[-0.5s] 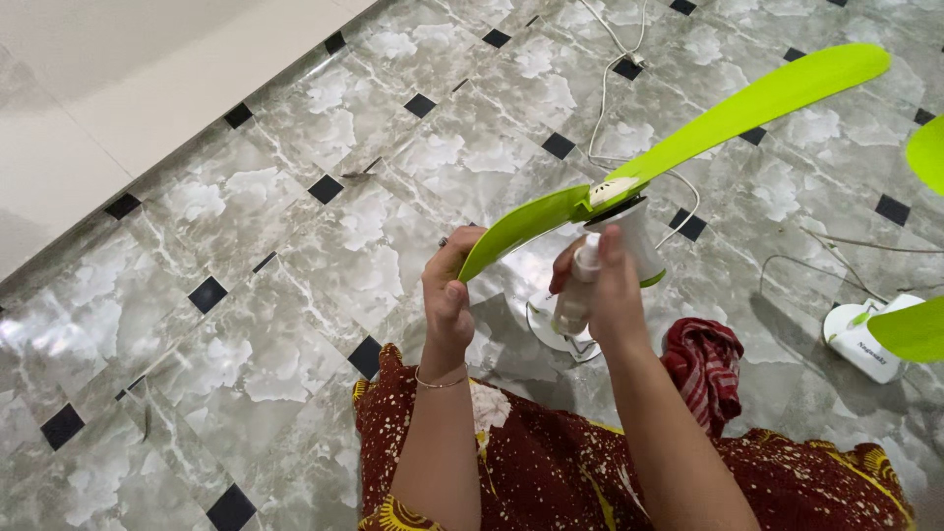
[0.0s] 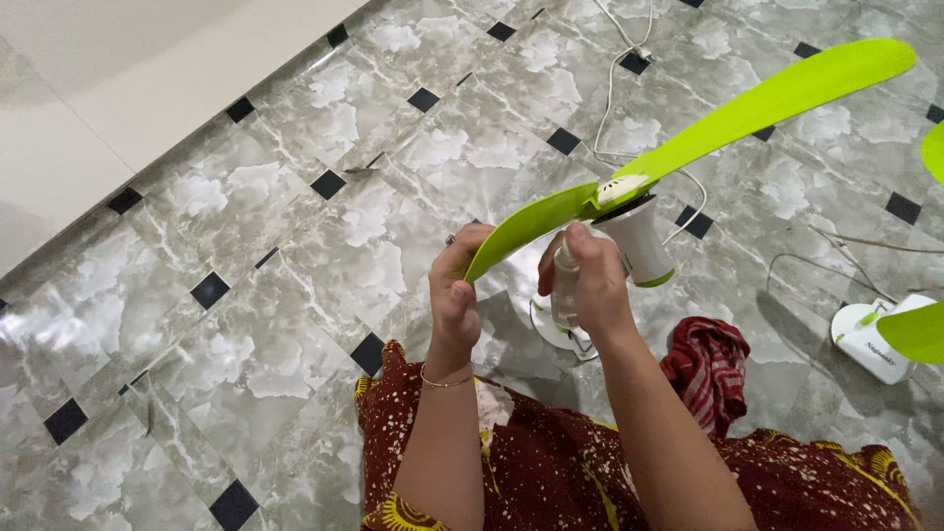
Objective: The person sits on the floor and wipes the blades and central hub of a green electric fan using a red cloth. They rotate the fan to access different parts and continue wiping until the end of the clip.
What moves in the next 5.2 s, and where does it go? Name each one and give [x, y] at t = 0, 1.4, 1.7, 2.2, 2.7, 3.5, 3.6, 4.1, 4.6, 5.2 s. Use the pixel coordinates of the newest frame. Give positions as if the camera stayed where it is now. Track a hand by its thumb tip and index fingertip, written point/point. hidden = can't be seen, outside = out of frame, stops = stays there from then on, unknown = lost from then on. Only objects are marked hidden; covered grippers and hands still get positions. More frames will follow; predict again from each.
green-bladed white electric fan: [619, 204] [609, 208] [613, 208] [616, 207] [622, 208] [635, 204] [635, 204] [631, 198] [638, 206] [644, 206]
red striped cloth: [706, 369] [686, 372] [683, 363] [519, 254] [539, 267] [607, 236] [610, 235] [598, 236] [574, 263] [602, 247]
clear spray bottle: [566, 289] [542, 394] stops
left hand: [460, 282]/[505, 243] [444, 284]/[495, 223] [452, 278]/[503, 216] [459, 257]/[507, 221] [497, 257]/[535, 240] [497, 299]/[545, 236] [500, 304]/[547, 239] [494, 297]/[539, 237] [492, 297]/[545, 240] [499, 300]/[550, 242]
right hand: [582, 228]/[549, 277] [665, 356]/[714, 330] [704, 352]/[718, 331] [519, 291]/[525, 244] [510, 331]/[507, 286] [587, 260]/[598, 213] [589, 262]/[599, 214] [570, 255]/[594, 217] [545, 302]/[548, 279] [567, 277]/[586, 240]

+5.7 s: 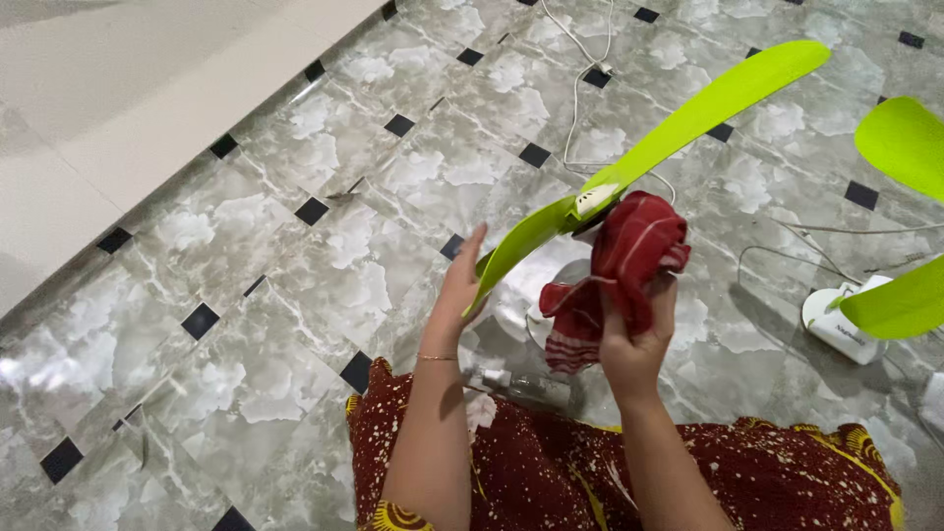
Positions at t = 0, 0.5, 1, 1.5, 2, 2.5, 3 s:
red striped cloth: [624, 268] [610, 295] [503, 302] [503, 293] [526, 284] [554, 271] [574, 246]
left hand: [500, 258]/[485, 220] [433, 288]/[474, 265] [476, 308]/[509, 227] [494, 315]/[497, 267] [473, 304]/[511, 227] [470, 301]/[506, 226] [479, 319]/[515, 243]
right hand: [607, 290]/[633, 260] [585, 319]/[610, 281] [493, 355]/[487, 320] [497, 349]/[487, 317] [512, 333]/[506, 306] [522, 318]/[516, 298] [546, 291]/[555, 255]

